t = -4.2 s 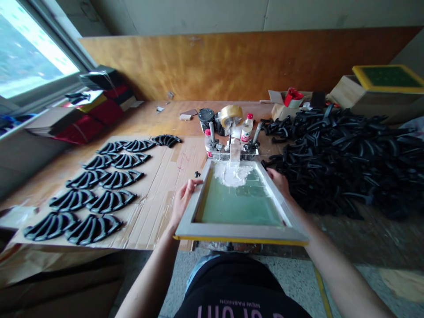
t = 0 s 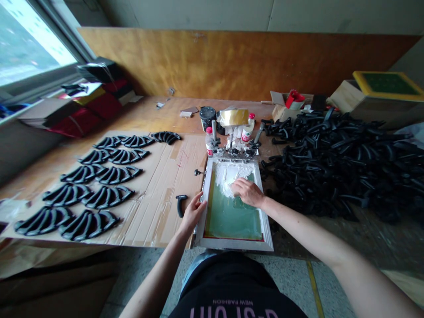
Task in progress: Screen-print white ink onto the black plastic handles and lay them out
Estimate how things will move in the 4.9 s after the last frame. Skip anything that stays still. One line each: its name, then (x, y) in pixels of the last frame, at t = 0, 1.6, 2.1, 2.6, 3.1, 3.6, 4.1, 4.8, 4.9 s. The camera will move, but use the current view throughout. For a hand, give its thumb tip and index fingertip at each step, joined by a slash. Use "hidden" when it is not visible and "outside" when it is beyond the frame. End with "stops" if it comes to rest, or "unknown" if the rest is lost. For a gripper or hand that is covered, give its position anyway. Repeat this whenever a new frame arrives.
screen-printing frame with green mesh: (233, 201) (236, 163) (244, 161) (237, 200) (234, 201) (233, 202) (247, 166) (244, 160) (244, 160)
small ink squeegee: (234, 187) (244, 148) (244, 148) (244, 148) (233, 183) (234, 183) (239, 146) stops
black plastic handle: hidden (278, 189) (234, 185) hidden hidden hidden (236, 187) (163, 211) (164, 211)
right hand: (239, 189)/(234, 190) (274, 190)/(271, 185) (232, 193)/(229, 185) unknown

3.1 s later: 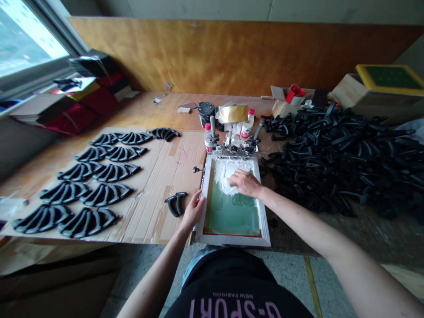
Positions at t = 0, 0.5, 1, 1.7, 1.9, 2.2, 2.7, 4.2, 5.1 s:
screen-printing frame with green mesh: (233, 199) (232, 200) (245, 164) (242, 158) (242, 158) (242, 158) (237, 194) (239, 181) (238, 159)
small ink squeegee: (231, 181) (232, 181) (238, 144) stops
black plastic handle: hidden hidden (235, 185) (161, 209) stops
black plastic handle: hidden hidden hidden (281, 199) (280, 198) (237, 183) hidden hidden hidden
left hand: (205, 198)/(203, 191) (205, 197)/(202, 190) (189, 157)/(197, 158) (166, 207)/(172, 215) unknown

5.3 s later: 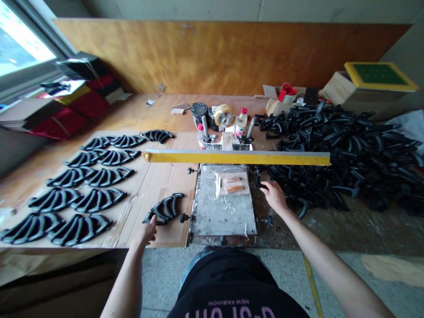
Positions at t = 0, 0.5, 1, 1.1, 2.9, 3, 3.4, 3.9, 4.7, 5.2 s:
screen-printing frame with green mesh: (233, 158) (234, 155) (229, 192) (229, 200) (225, 178) (225, 190) (224, 198) (224, 199) (232, 167) (232, 156)
small ink squeegee: (227, 141) (227, 141) (227, 141) (227, 141) (227, 141) (227, 141) (224, 160) (222, 176) (227, 142) (227, 142)
black plastic handle: (261, 184) (224, 183) hidden hidden hidden hidden hidden hidden (231, 182) (194, 207)
left hand: (158, 213)/(159, 227) (175, 162)/(184, 166) (182, 179)/(194, 180) (194, 193)/(197, 189) (176, 165)/(190, 169) (183, 175)/(192, 179) (200, 197)/(196, 189) (199, 197)/(198, 191) (177, 160)/(190, 158) (192, 207)/(199, 212)
right hand: (262, 189)/(259, 185) (224, 191)/(221, 182) unknown

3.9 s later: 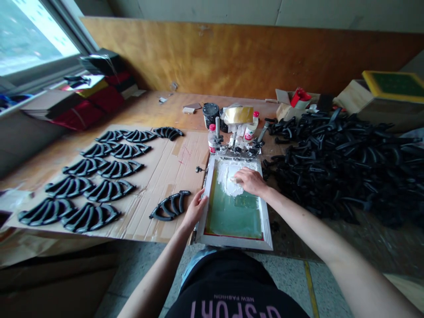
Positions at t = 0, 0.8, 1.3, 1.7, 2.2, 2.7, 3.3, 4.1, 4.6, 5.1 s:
screen-printing frame with green mesh: (235, 201) (248, 170) (250, 159) (250, 159) (250, 159) (241, 189) (234, 200) (236, 202) (250, 154) (246, 152)
small ink squeegee: (236, 178) (243, 145) (243, 145) (243, 145) (243, 145) (243, 145) (236, 185) (240, 155) (243, 142) hidden
black plastic handle: hidden (239, 185) (201, 206) (156, 223) (153, 220) stops
black plastic handle: hidden hidden hidden (284, 194) (237, 185) hidden hidden hidden (238, 185) (183, 223)
left hand: (208, 196)/(206, 190) (192, 158)/(203, 158) (200, 206)/(206, 211) (158, 223)/(166, 229) (180, 184)/(183, 190) (196, 177)/(204, 177) (207, 199)/(205, 194) (204, 194)/(203, 187) (196, 155)/(203, 154) (178, 222)/(189, 229)
right hand: (239, 184)/(237, 186) (255, 175)/(255, 172) (228, 206)/(226, 204) (288, 197)/(283, 189) (243, 188)/(239, 185) unknown

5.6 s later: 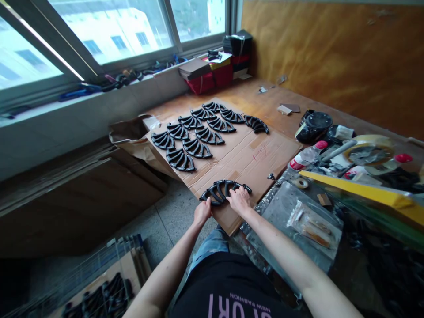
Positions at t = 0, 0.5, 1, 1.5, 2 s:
black plastic handle: (235, 187) (235, 171) (235, 170) (234, 169) (254, 150)
black plastic handle: (228, 187) (228, 171) (228, 170) (227, 168) (249, 147)
black plastic handle: (221, 188) (221, 172) (221, 170) (221, 168) (243, 145)
black plastic handle: (214, 192) (215, 172) (214, 169) (214, 169) (237, 145)
black plastic handle: (208, 197) (208, 175) (207, 172) (208, 173) (232, 146)
left hand: (210, 198)/(212, 211) (217, 181)/(217, 178) (218, 177)/(217, 176) (209, 180)/(211, 179) (218, 175)/(221, 175)
right hand: (227, 198)/(231, 195) (226, 178)/(230, 177) (227, 178)/(229, 176) (215, 183)/(218, 174) (235, 154)/(240, 152)

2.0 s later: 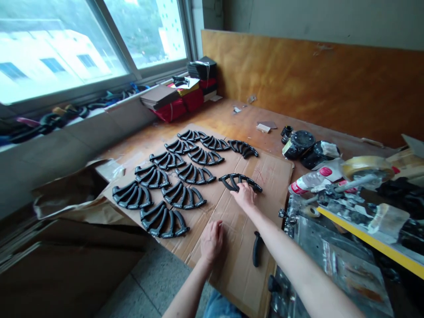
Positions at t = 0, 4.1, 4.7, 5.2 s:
black plastic handle: (254, 185) (253, 168) stops
black plastic handle: (246, 181) (245, 165) stops
black plastic handle: (239, 180) (239, 163) stops
black plastic handle: (233, 181) (233, 162) stops
black plastic handle: (227, 183) (229, 161) stops
black plastic handle: hidden outside (382, 297) (350, 270)
left hand: (220, 229)/(223, 225) (238, 243)/(233, 242) (272, 252)/(262, 241) (366, 252)/(352, 245)
right hand: (232, 192)/(237, 187) outside (380, 304)/(375, 290) (343, 282)/(342, 260)

